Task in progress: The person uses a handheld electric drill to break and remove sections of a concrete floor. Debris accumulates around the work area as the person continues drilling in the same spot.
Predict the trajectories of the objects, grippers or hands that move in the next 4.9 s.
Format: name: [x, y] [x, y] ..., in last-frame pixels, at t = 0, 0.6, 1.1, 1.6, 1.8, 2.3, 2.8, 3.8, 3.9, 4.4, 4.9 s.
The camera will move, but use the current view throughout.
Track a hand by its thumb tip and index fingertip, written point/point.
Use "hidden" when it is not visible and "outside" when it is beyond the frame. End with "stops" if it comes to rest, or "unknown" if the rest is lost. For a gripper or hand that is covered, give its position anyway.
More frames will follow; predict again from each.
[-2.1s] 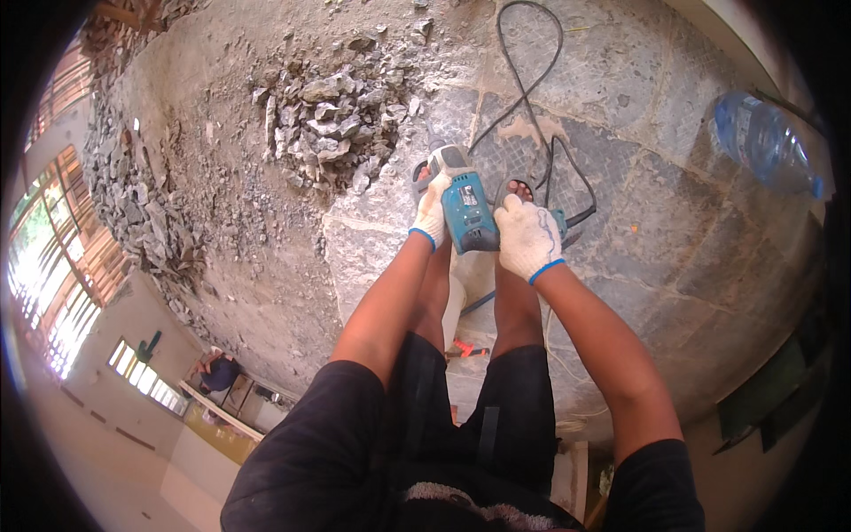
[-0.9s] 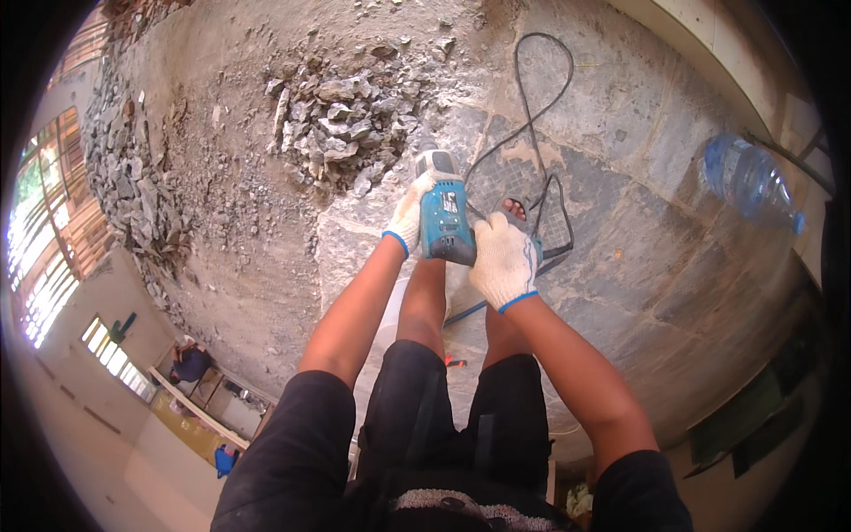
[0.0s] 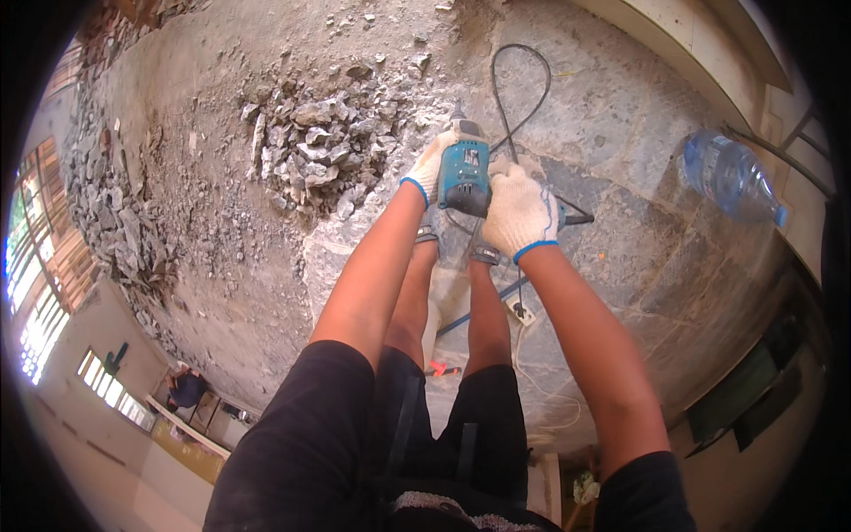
teal corded hammer drill: [465, 170] [472, 176] [458, 174] [478, 217] [484, 210] [487, 187] [490, 197] [486, 198] [481, 194] [480, 202] [461, 200]
left hand: [460, 131]/[473, 136] [460, 137]/[471, 144] [443, 131]/[457, 134] [460, 174]/[474, 177] [463, 166]/[476, 171] [474, 148]/[489, 152] [471, 159]/[480, 165] [472, 157]/[485, 161] [469, 154]/[483, 157] [469, 157]/[480, 157] [453, 164]/[468, 168]
right hand: [497, 210]/[500, 193] [502, 222]/[505, 204] [496, 222]/[494, 206] [504, 265]/[508, 241] [515, 258]/[517, 234] [519, 238]/[524, 216] [522, 247]/[525, 230] [523, 243]/[520, 227] [519, 239]/[516, 224] [512, 252]/[514, 231] [494, 236]/[494, 228]

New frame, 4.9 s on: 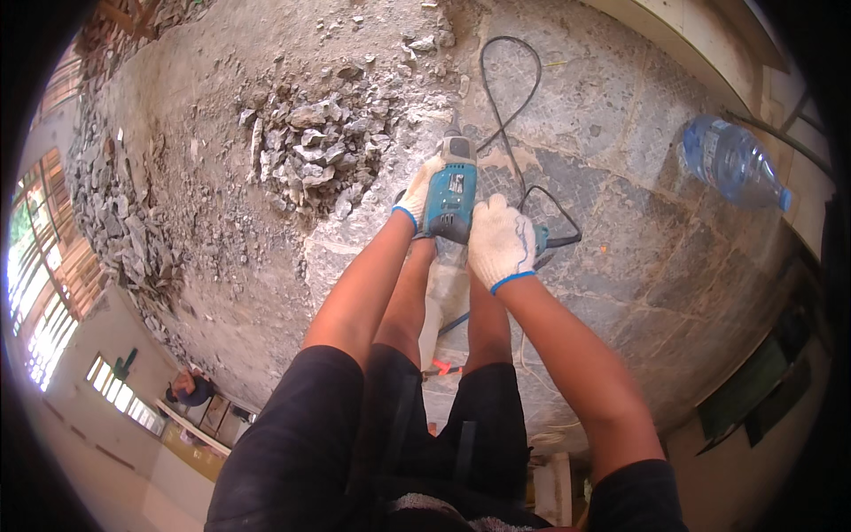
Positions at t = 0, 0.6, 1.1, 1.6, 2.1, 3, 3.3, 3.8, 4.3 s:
teal corded hammer drill: [452, 194] [458, 205] [461, 208] [468, 207] [477, 195] [462, 203] [458, 201] [458, 207] [459, 199]
left hand: [443, 158]/[460, 162] [450, 167]/[465, 167] [452, 170]/[465, 170] [460, 164]/[476, 169] [464, 148]/[482, 156] [446, 159]/[464, 164] stops
right hand: [485, 228]/[485, 220] [488, 239]/[488, 235] [490, 240]/[490, 234] [499, 243]/[497, 229] [507, 250]/[507, 220] [486, 246]/[491, 225] [481, 242]/[486, 223] [482, 254]/[486, 233] [485, 238]/[485, 224]

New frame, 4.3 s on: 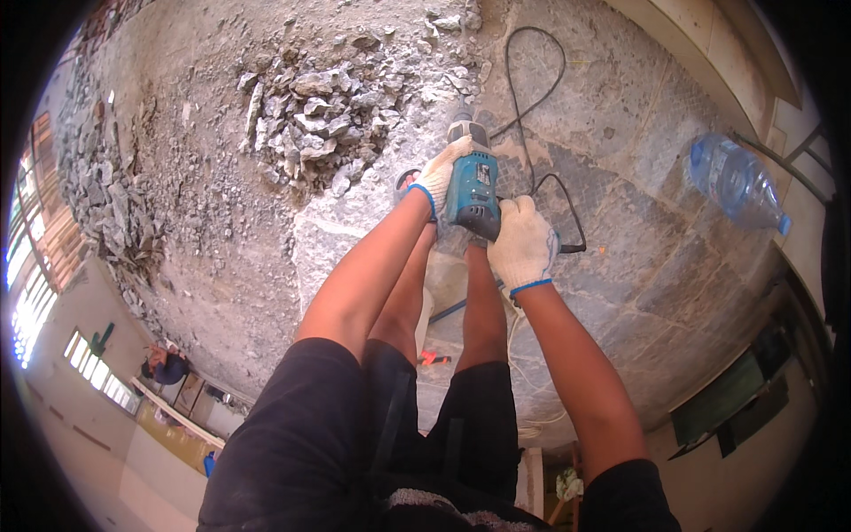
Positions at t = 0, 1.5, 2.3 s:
teal corded hammer drill: [475, 185] [434, 186] [437, 175]
left hand: [467, 140]/[479, 150] [429, 149]/[439, 152] [424, 180]/[438, 182]
right hand: [500, 228]/[502, 214] [453, 237]/[465, 218] [453, 240]/[467, 212]

